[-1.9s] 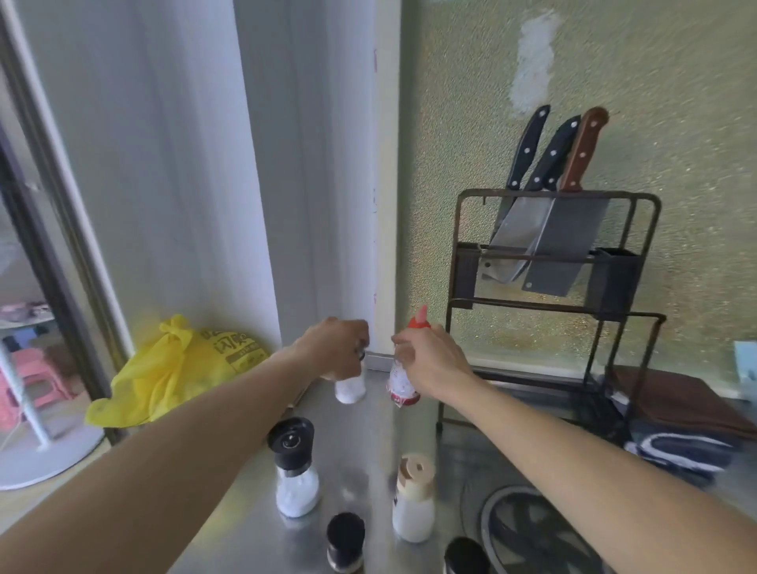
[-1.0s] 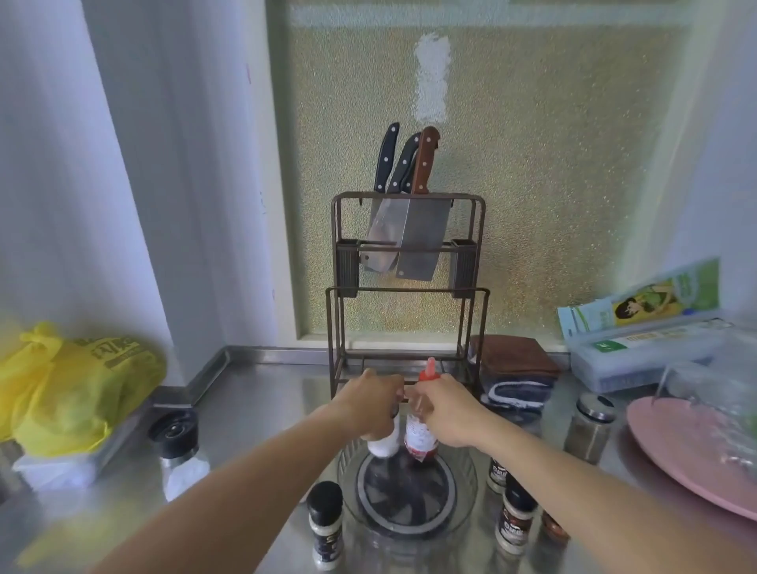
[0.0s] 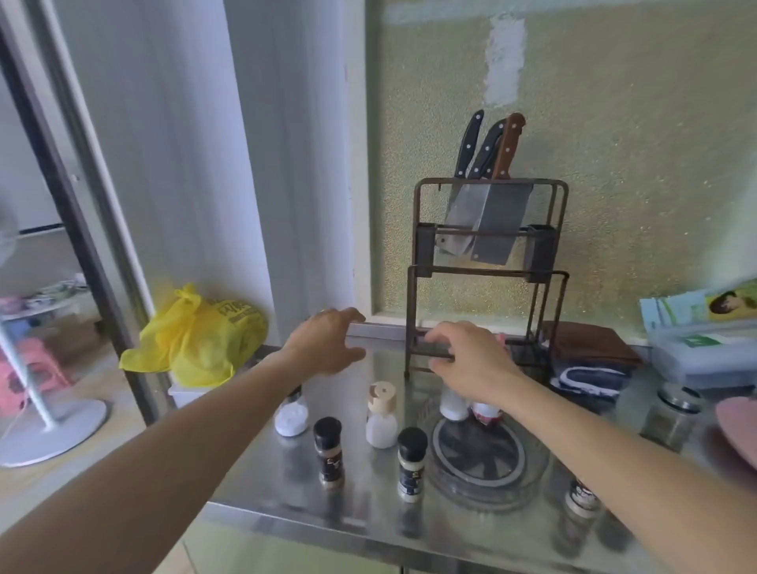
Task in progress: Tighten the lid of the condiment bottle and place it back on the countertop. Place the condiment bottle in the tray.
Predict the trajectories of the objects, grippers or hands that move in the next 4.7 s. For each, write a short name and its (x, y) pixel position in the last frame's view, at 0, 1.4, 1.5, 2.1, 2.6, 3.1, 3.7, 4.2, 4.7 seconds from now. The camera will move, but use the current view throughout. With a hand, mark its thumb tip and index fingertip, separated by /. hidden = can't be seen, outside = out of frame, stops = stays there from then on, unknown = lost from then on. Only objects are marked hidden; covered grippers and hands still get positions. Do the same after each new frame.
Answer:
salt grinder with black top: (291, 412) (406, 365) (422, 372) (431, 396) (429, 392) (435, 377) stops
white seasoning bottle with beige cap: (381, 415) (448, 388) (464, 401) (446, 435) (437, 433) stops
black-capped jar of pale spice: (562, 435) (562, 435) (562, 435) (562, 435) (562, 435) (562, 435) (579, 417) (545, 394) (502, 419)
glass shaker of brown spice with metal lid: (671, 418) (671, 418) (671, 418) (671, 418) (671, 418) (671, 418) (662, 412) (609, 355) (523, 402)
left hand: (366, 349)/(363, 316) (417, 363)/(410, 326) (433, 372)/(427, 333) (443, 397)/(443, 363) (409, 391)/(432, 353) (565, 397)/(567, 377) (586, 429)/(585, 403) (553, 390)/(547, 364) (505, 408)/(501, 393)
right hand: (432, 360)/(425, 336) (439, 385)/(448, 342) (455, 397)/(466, 354) (442, 430)/(444, 401) (442, 440)/(441, 408) (663, 420)/(661, 403) (647, 410)/(664, 384) (592, 356)/(613, 322) (521, 418)/(522, 377)

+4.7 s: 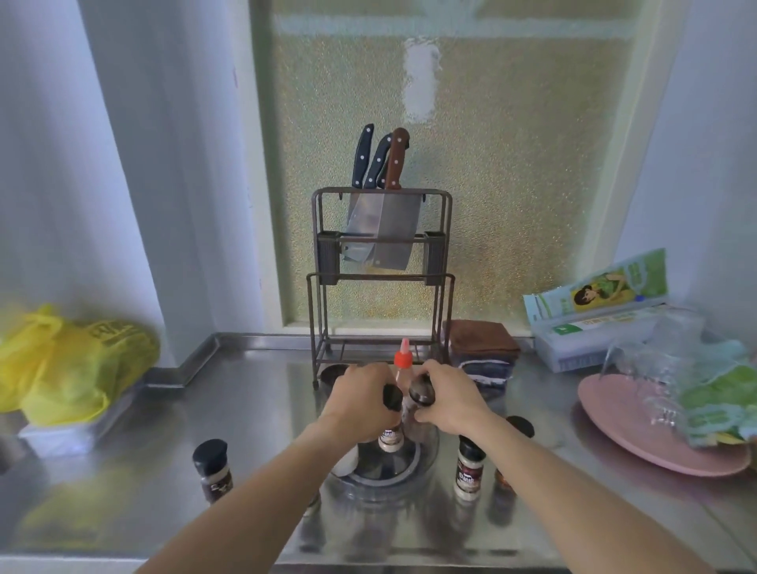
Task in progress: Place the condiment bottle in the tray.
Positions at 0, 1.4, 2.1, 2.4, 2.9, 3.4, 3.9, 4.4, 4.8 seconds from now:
black-capped jar of pale spice: (392, 419) (418, 438) stops
black-capped jar of brown spice: (214, 473) (214, 473) (252, 438) (349, 410) (369, 454) stops
black-capped spice jar with dark label: (311, 503) (311, 503) (327, 453) (393, 428) (397, 452) stops
black-capped jar of pale spice: (470, 469) (470, 469) (470, 469) (470, 469) (470, 469) (470, 469) (467, 476) (420, 374) (371, 389)
black-capped jar of orange spice: (512, 450) (512, 450) (512, 450) (512, 450) (512, 450) (512, 450) (510, 454) (477, 370) (393, 382)
left hand: (395, 408)/(392, 393) (277, 419)/(282, 390) (261, 438)/(264, 400) (355, 408)/(359, 378) (376, 449)/(380, 417) (412, 435)/(414, 384) (472, 458)/(487, 430) (428, 365)/(435, 335) (376, 380)/(379, 352)
right hand: (415, 415)/(418, 376) (315, 461)/(308, 437) (315, 445)/(318, 409) (387, 423)/(380, 387) (389, 443)/(392, 411) (433, 413)/(431, 378) (518, 450)/(501, 412) (476, 366)/(473, 332) (397, 374)/(389, 345)

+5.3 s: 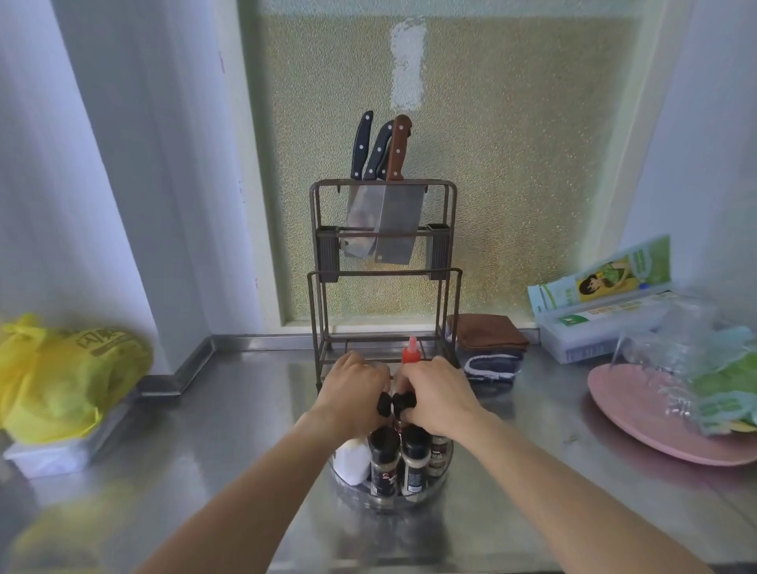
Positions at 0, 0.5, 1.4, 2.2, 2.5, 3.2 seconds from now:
squeeze bottle with red nozzle: (410, 357) (410, 357) (403, 374) (245, 319) (247, 308) (250, 310)
salt grinder with black top: (345, 389) (345, 389) (345, 392) (194, 344) (202, 328) (203, 327)
white seasoning bottle with beige cap: (351, 457) (351, 457) (350, 449) (202, 386) (209, 365) (210, 362)
black-capped jar of pale spice: (439, 452) (439, 452) (440, 431) (278, 358) (276, 342) (271, 344)
glass shaker of brown spice with metal lid: (433, 395) (433, 395) (432, 393) (274, 332) (272, 319) (268, 320)
black-capped jar of brown spice: (384, 462) (384, 462) (387, 464) (233, 390) (238, 368) (235, 365)
black-capped spice jar with dark label: (415, 459) (415, 459) (418, 460) (261, 382) (262, 362) (256, 358)
black-capped jar of pale spice: (383, 411) (379, 411) (380, 416) (226, 355) (232, 338) (231, 337)
black-capped jar of orange spice: (403, 408) (406, 408) (407, 411) (253, 348) (253, 332) (250, 331)
round clear turntable tray: (390, 465) (390, 465) (391, 468) (238, 399) (240, 376) (239, 372)
left hand: (384, 407)/(382, 384) (340, 379)/(332, 362) (318, 452)/(339, 433) (174, 396)/(205, 387) (183, 375)/(209, 366) (190, 363)/(193, 355)
right hand: (404, 407)/(399, 386) (459, 400)/(461, 381) (443, 470)/(440, 439) (286, 386)/(278, 374) (280, 366)/(275, 358) (275, 363)/(293, 349)

